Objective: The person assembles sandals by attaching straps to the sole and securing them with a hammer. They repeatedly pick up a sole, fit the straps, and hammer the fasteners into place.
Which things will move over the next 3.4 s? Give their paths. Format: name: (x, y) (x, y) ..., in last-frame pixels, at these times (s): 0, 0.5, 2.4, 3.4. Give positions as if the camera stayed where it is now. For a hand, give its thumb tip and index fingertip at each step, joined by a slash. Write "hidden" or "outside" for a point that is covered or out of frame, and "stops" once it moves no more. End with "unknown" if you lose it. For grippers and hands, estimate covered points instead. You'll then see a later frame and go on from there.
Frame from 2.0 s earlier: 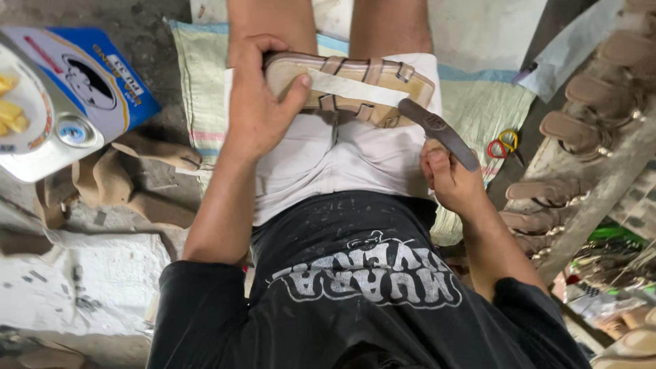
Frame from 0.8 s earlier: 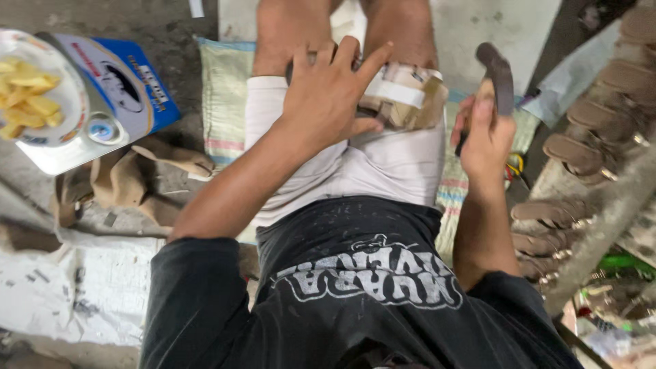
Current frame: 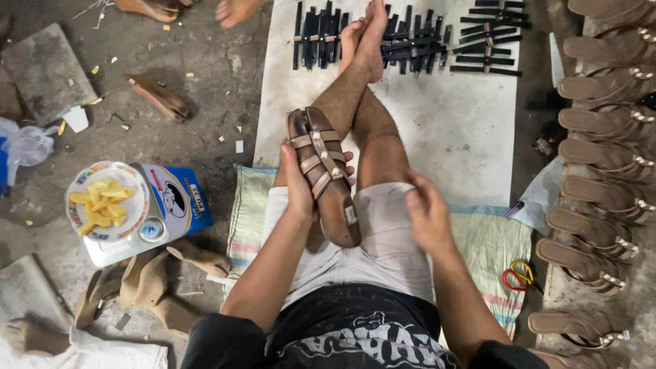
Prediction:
tan strapped sandal with white strip on its underside: (320, 164) (258, 130) hidden hidden
dark wooden shoe last: (330, 190) (328, 218) (370, 238) (208, 125)
left hand: (281, 147)/(336, 141) (218, 135)/(277, 111) (367, 264)/(368, 215) (202, 107)/(227, 126)
right hand: (405, 194)/(408, 172) (361, 265)/(362, 219) (597, 198)/(612, 180) (404, 195)/(421, 167)

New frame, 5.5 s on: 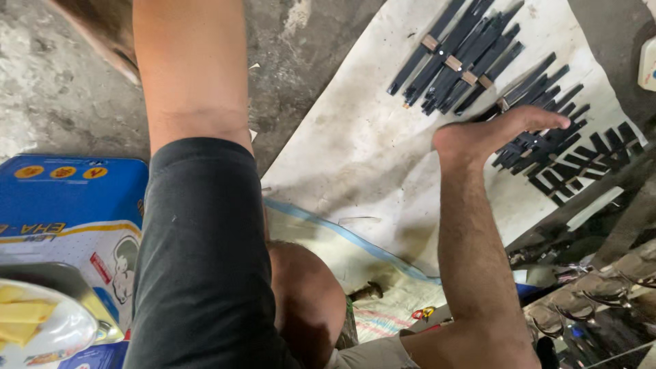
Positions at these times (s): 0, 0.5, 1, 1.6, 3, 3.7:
wooden shoe last with dark spots on the toe: hidden hidden (237, 102) outside outside outside
right hand: (595, 133)/(563, 118) (611, 125)/(576, 120) outside/(619, 159) outside outside outside

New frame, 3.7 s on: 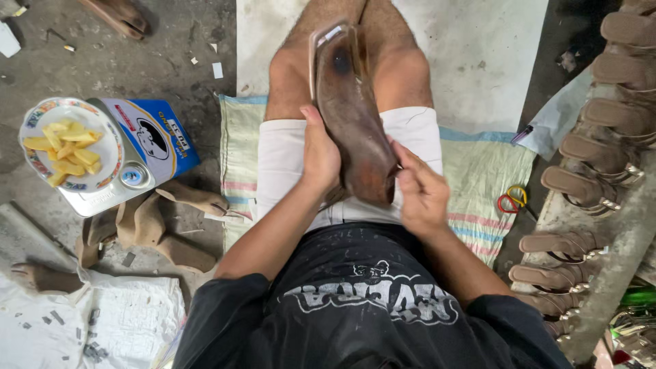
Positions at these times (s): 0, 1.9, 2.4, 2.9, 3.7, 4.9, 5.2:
wooden shoe last with dark spots on the toe: (354, 118) (353, 151) (344, 109) (346, 164) (351, 209) (367, 214) (370, 214)
tan square-toed sandal sole: (320, 77) (357, 88) (348, 75) (349, 98) (356, 126) (394, 134) (393, 132)
tan three-band strap upper with pearl studs: hidden hidden hidden hidden (411, 121) (383, 211) (379, 216)
left hand: (304, 106)/(352, 100) (352, 119)/(343, 95) (342, 99)/(333, 80) (340, 130)/(328, 103) (355, 173)/(341, 119) (353, 193)/(374, 130) (367, 186)/(375, 133)
right hand: (405, 170)/(400, 149) (394, 24)/(395, 20) unknown

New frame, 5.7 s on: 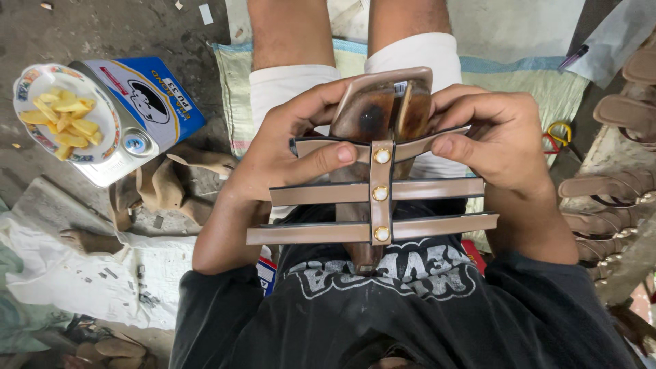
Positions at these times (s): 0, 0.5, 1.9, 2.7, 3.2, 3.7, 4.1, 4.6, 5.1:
wooden shoe last with dark spots on the toe: (371, 159) (357, 164) (360, 166) (397, 182) (407, 188) (382, 184) (389, 158) (369, 149) (397, 156)
tan square-toed sandal sole: (387, 80) (356, 97) (367, 109) (421, 101) (428, 119) (393, 118) (399, 67) (374, 55) (403, 61)
tan three-band strap upper with pearl studs: (380, 192) (350, 209) (353, 211) (410, 207) (430, 205) (398, 214) (396, 176) (381, 171) (412, 174)
left hand: (353, 155)/(361, 85) (320, 164)/(327, 102) (332, 169)/(341, 113) (385, 171)/(382, 99) (372, 132)/(368, 132) (375, 143)/(416, 130) (355, 196)/(366, 154) (338, 214)/(351, 159) (358, 201)/(361, 158)
right hand: (437, 146)/(438, 136) (422, 144)/(409, 130) (418, 142)/(411, 125) (471, 159)/(449, 89) (481, 138)/(478, 98) (426, 146)/(418, 101) (460, 111)/(452, 51) (437, 218)/(448, 191) (427, 205)/(416, 177)

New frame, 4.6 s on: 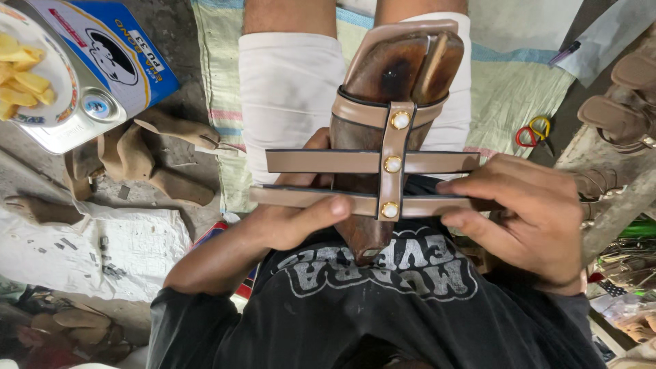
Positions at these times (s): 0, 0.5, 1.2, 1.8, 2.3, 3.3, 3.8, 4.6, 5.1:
wooden shoe last with dark spots on the toe: (381, 138) (403, 145) (506, 174) (512, 208) (340, 135) (325, 179) (397, 156) (449, 177) (383, 124)
tan square-toed sandal sole: (400, 31) (423, 39) (487, 127) (510, 166) (459, 157) (343, 137) (409, 46) (440, 129) (395, 15)
tan three-band strap upper with pearl studs: (392, 163) (418, 166) (525, 158) (523, 226) (324, 134) (301, 222) (426, 167) (470, 182) (381, 142)
left hand: (347, 210)/(358, 146) (366, 194)/(368, 145) (372, 184)/(379, 185) (379, 215)/(415, 171) (320, 182)/(336, 132) (285, 277)/(327, 186) (352, 170)/(372, 131) (380, 160)/(461, 147) (377, 170)/(369, 69)
right hand: (447, 217)/(459, 189) (426, 196)/(415, 166) (482, 165)/(463, 160) (480, 174)/(472, 172) (382, 184)/(388, 179) (352, 212)/(324, 159) (476, 161)/(469, 137) (493, 161)/(513, 102) (424, 160)/(443, 156)

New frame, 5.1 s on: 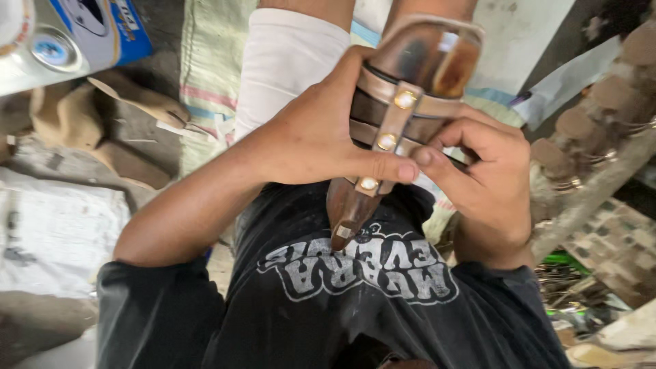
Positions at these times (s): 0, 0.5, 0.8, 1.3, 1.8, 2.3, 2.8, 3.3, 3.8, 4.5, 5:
hammer with wooden handle: hidden hidden hidden (533, 128) (461, 119) (485, 113) (524, 103) (599, 84) (438, 9) (419, 40) (469, 92)
wooden shoe last with dark spots on the toe: (398, 123) (327, 141) (323, 174) (414, 46) hidden hidden hidden hidden hidden hidden hidden
tan square-toed sandal sole: (430, 25) (358, 122) (360, 183) (458, 61) (385, 26) (414, 20) (411, 16) (414, 17) (406, 11) (414, 6) (415, 14)
tan three-band strap upper with pearl studs: (390, 140) (324, 158) (368, 231) (451, 40) (398, 16) (430, 13) (435, 5) (439, 7) (410, 4) outside (442, 7)
left hand: (391, 163)/(388, 71) (311, 174)/(335, 76) (307, 219)/(399, 121) (382, 113)/(352, 25) outside outside outside outside outside outside outside
right hand: (426, 163)/(440, 163) (389, 168)/(387, 160) (394, 213)/(364, 139) (459, 101)/(427, 55) (433, 118)/(437, 116) (425, 118)/(432, 109) (423, 108)/(434, 92) (514, 116)/(587, 75) (433, 89)/(461, 35) (406, 98)/(423, 55) (451, 153)/(469, 127)

